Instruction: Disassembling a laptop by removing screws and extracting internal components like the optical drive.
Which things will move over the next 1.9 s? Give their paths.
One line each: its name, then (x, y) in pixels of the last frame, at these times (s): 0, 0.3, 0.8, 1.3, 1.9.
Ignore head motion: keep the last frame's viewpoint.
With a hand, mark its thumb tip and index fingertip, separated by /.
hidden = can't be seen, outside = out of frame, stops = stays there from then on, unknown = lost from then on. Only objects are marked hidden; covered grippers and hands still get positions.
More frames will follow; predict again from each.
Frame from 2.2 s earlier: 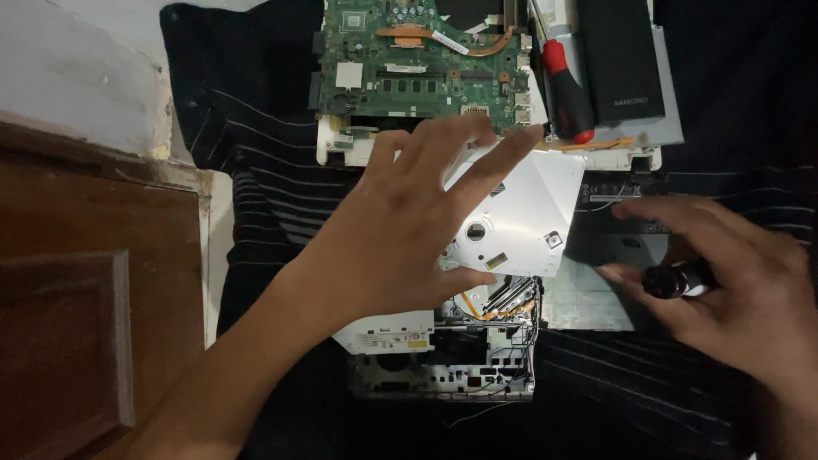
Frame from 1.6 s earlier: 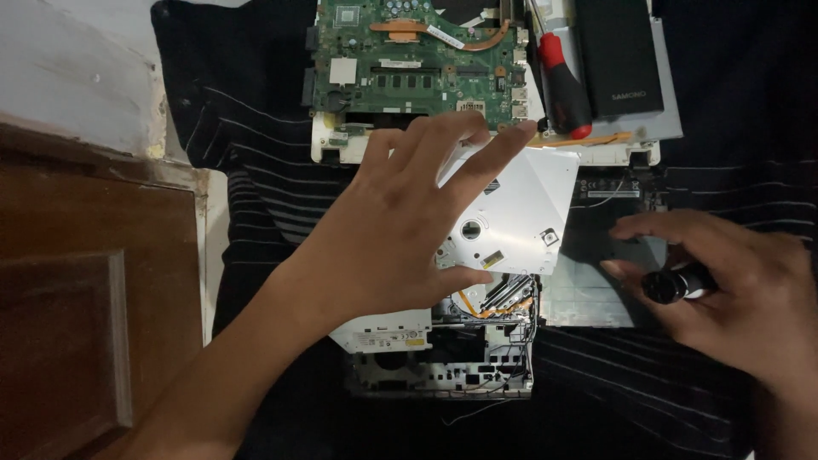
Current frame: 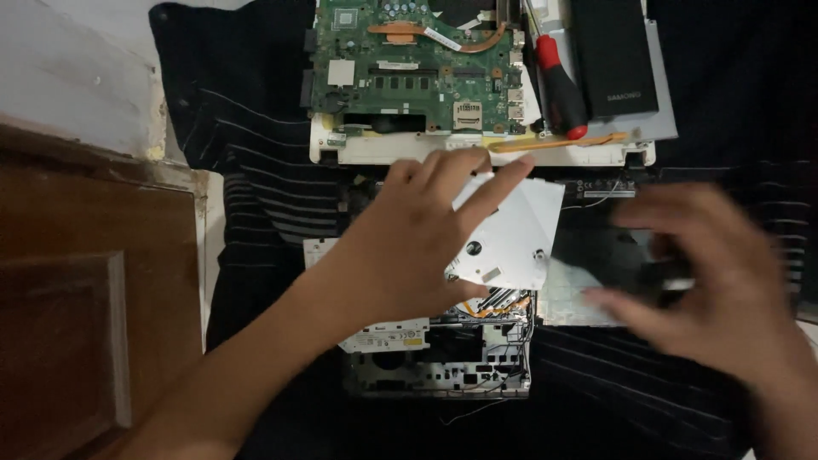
silver metal drive cover plate: (505, 233) (510, 270) (494, 281) (470, 281) (472, 282)
small black cylindrical tool: (665, 277) (547, 306) (528, 308) (516, 306) (513, 302)
left hand: (484, 301)/(520, 161) (491, 331)/(529, 207) (456, 346)/(507, 225) (427, 329)/(455, 213) (425, 317)/(441, 222)
right hand: (593, 297)/(623, 220) (515, 337)/(535, 227) (509, 333)/(505, 241) (503, 329)/(490, 246) (503, 327)/(491, 248)

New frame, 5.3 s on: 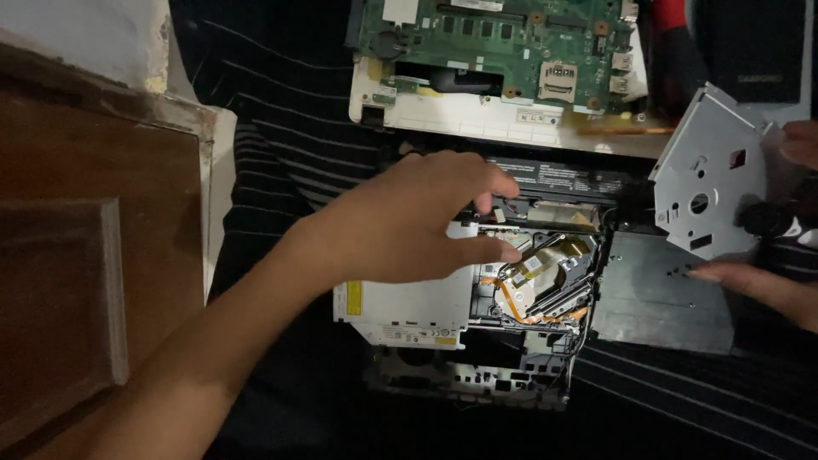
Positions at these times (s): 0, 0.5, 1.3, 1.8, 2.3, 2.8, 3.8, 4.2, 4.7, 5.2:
silver metal drive cover plate: (713, 176) (714, 184) (713, 192) (717, 194) (709, 195) (706, 198) (704, 203) (703, 204) (711, 199) (709, 199)
small black cylindrical tool: (769, 220) (773, 227) (776, 237) (778, 239) (771, 239) (769, 239) (766, 244) (763, 244) (772, 242) (769, 241)
left hand: (511, 255)/(516, 194) (488, 246)/(540, 243) (520, 275)/(551, 251) (543, 285)/(568, 269) (527, 277)/(559, 268) (533, 279)/(555, 276) (540, 260)/(591, 259) (556, 254)/(590, 260) (527, 269)/(558, 256) (533, 279)/(523, 272)
right hand: (706, 267)/(769, 144) (711, 279)/(798, 133) (706, 304)/outside (706, 307)/outside (704, 305)/(807, 157) (698, 305)/(798, 158) (701, 314)/(798, 165) (701, 314)/(794, 165) (705, 310)/(803, 156) (704, 310)/(807, 160)

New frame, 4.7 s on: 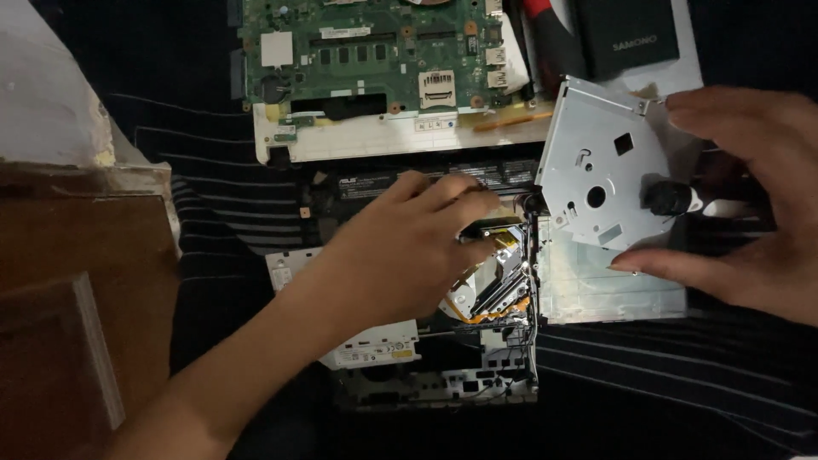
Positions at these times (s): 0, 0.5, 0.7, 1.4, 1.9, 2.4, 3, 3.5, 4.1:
silver metal drive cover plate: (607, 167) (604, 168) (602, 169) (601, 172) (506, 276) (466, 284) (480, 282) (483, 283) (493, 281)
small black cylindrical tool: (670, 199) (665, 199) (662, 199) (661, 201) (552, 277) (505, 280) (517, 275) (522, 278) (530, 273)
left hand: (458, 268)/(486, 248) (466, 276)/(461, 270) (467, 282)/(458, 281) (483, 293)/(488, 277) (422, 221)/(442, 212) (430, 236)/(411, 241) (403, 244)/(415, 246) (393, 238)/(409, 242) (394, 241)/(418, 232)
right hand: (629, 277)/(676, 110) (627, 277)/(677, 114) (627, 277)/(673, 114) (629, 278)/(667, 118) (548, 347)/(528, 228) (513, 334)/(476, 245) (527, 329)/(491, 239) (532, 330)/(497, 237) (551, 319)/(507, 241)

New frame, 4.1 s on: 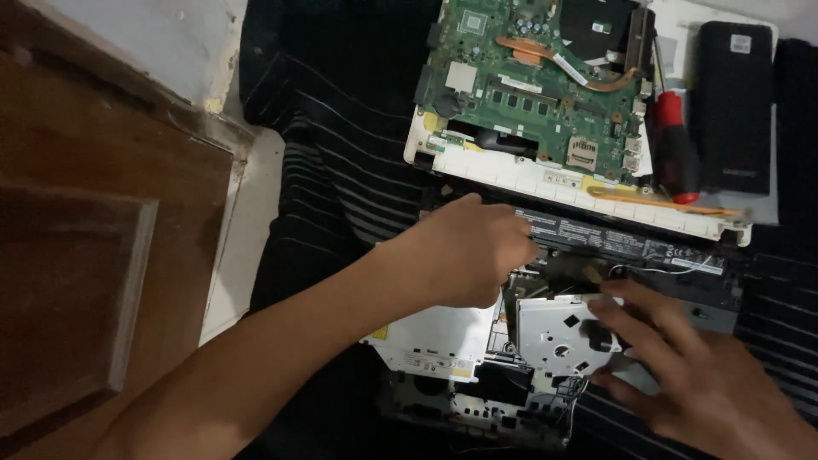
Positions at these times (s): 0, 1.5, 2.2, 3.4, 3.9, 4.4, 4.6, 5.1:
silver metal drive cover plate: (565, 335) (543, 339) (542, 337) (537, 323) (551, 324) (557, 324) (549, 325) (544, 325)
small black cylindrical tool: (599, 337) (587, 343) (582, 341) (577, 331) (646, 348) (605, 352) (594, 348) (593, 351)
left hand: (486, 272)/(507, 271) (477, 273)/(472, 294) (476, 274)/(474, 292) (469, 270)/(503, 274) (515, 281)/(514, 254) (533, 327)/(567, 260) (503, 342)/(559, 276) (493, 339)/(556, 278)
right hand: (603, 384)/(593, 303) (574, 398)/(574, 299) (572, 389)/(562, 307) (559, 382)/(568, 296) (606, 387)/(638, 293) (573, 377)/(600, 280) (569, 378)/(590, 290) (573, 379)/(592, 293)

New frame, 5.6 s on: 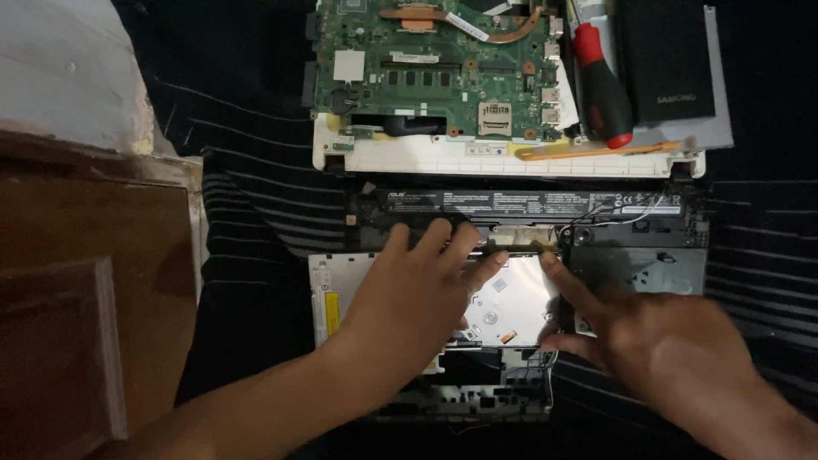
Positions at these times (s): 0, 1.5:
left hand: (461, 326)/(501, 250) (487, 349)/(486, 247)

